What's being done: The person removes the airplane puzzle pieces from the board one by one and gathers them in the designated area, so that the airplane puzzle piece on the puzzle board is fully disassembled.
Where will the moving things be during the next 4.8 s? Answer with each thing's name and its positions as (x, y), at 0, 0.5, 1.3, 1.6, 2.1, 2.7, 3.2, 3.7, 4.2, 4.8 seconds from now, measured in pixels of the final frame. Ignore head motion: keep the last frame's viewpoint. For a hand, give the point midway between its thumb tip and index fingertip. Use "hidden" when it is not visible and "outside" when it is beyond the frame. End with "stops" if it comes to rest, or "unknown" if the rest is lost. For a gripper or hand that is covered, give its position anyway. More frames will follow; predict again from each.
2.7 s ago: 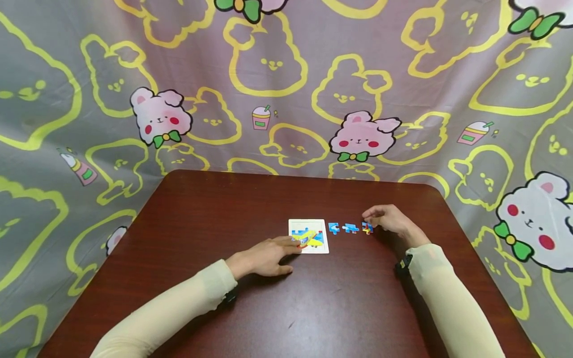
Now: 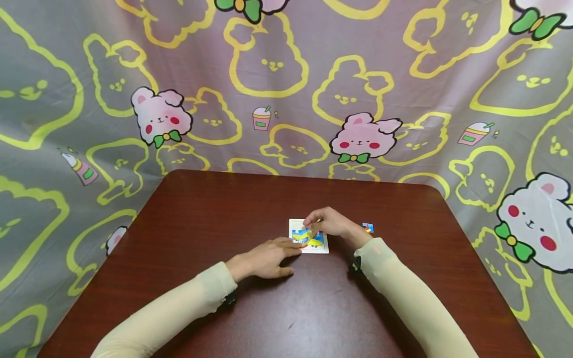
blue puzzle piece with yellow stripe: (298, 235) (298, 235) (298, 235) (298, 235) (298, 234) (298, 234) (298, 234) (299, 234) (306, 232) (323, 230)
right hand: (306, 227) (302, 229) (301, 229) (301, 230) (300, 231) (299, 229) (299, 230) (299, 232) (306, 229) (321, 226)

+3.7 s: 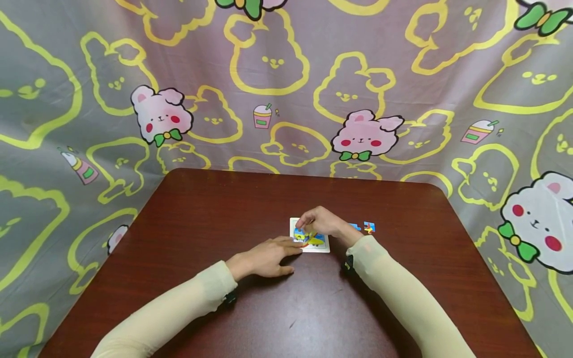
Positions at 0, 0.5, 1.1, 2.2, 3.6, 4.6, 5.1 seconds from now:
blue puzzle piece with yellow stripe: (300, 234) (307, 231) (324, 230) (338, 240) stops
right hand: (300, 231) (307, 228) (322, 225) (338, 237) (324, 228) (313, 229) (311, 228)

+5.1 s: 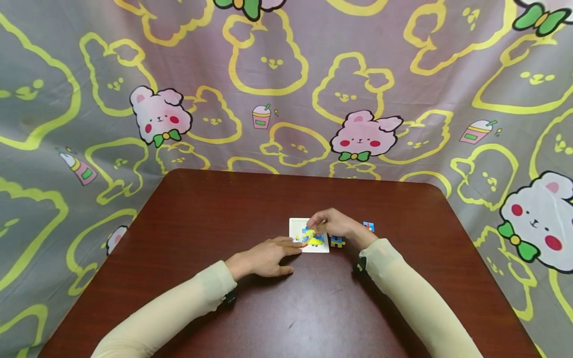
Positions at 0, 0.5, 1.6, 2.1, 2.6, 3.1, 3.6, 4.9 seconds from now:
yellow and blue puzzle piece: (308, 234) (309, 232) (308, 232) (314, 230) (326, 229) (339, 233) (349, 238) (354, 242)
right hand: (311, 228) (310, 229) (309, 229) (315, 227) (328, 226) (343, 229) (352, 232) (355, 233)

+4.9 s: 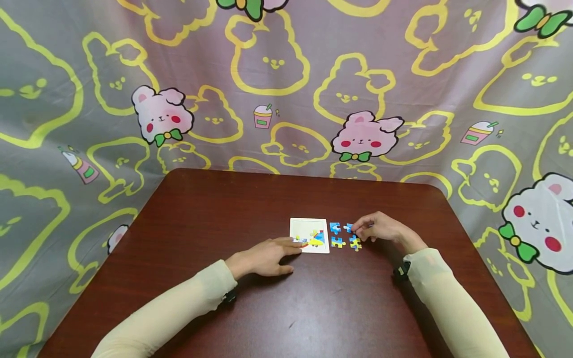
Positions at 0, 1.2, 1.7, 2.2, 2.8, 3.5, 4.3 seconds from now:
left hand: (298, 261) (298, 261) (298, 261) (298, 260) (298, 260) (298, 259) (290, 243)
right hand: (356, 234) (324, 227) (320, 231) (318, 230) (317, 230) (319, 230) (328, 228)

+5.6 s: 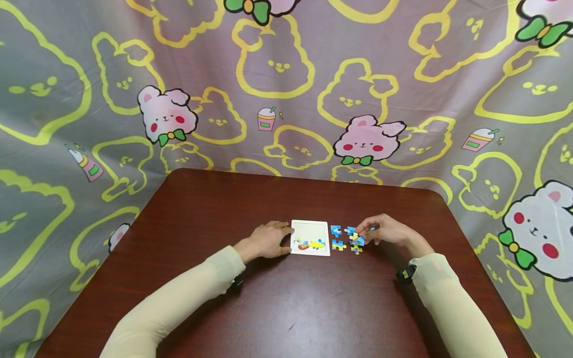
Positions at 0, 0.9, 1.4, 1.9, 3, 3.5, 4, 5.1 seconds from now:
blue puzzle piece with yellow and red patches: (357, 240) (373, 245) stops
right hand: (360, 235) (376, 242) (377, 242) (365, 236) (326, 231) (312, 236) (304, 239) (301, 238)

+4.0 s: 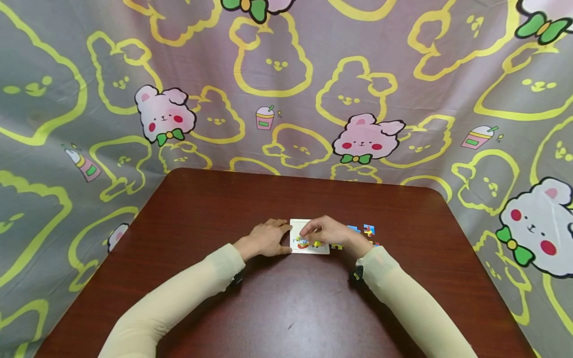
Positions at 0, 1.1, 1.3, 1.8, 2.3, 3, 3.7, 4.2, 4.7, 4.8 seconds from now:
white puzzle piece with red propeller: (299, 245) (299, 245) (299, 245) (299, 244) (299, 244) (299, 242) (305, 243) (318, 246) (331, 251) (332, 252)
right hand: (303, 239) (301, 238) (299, 237) (299, 237) (299, 238) (300, 240) (306, 239) (320, 241) (332, 246) (335, 247)

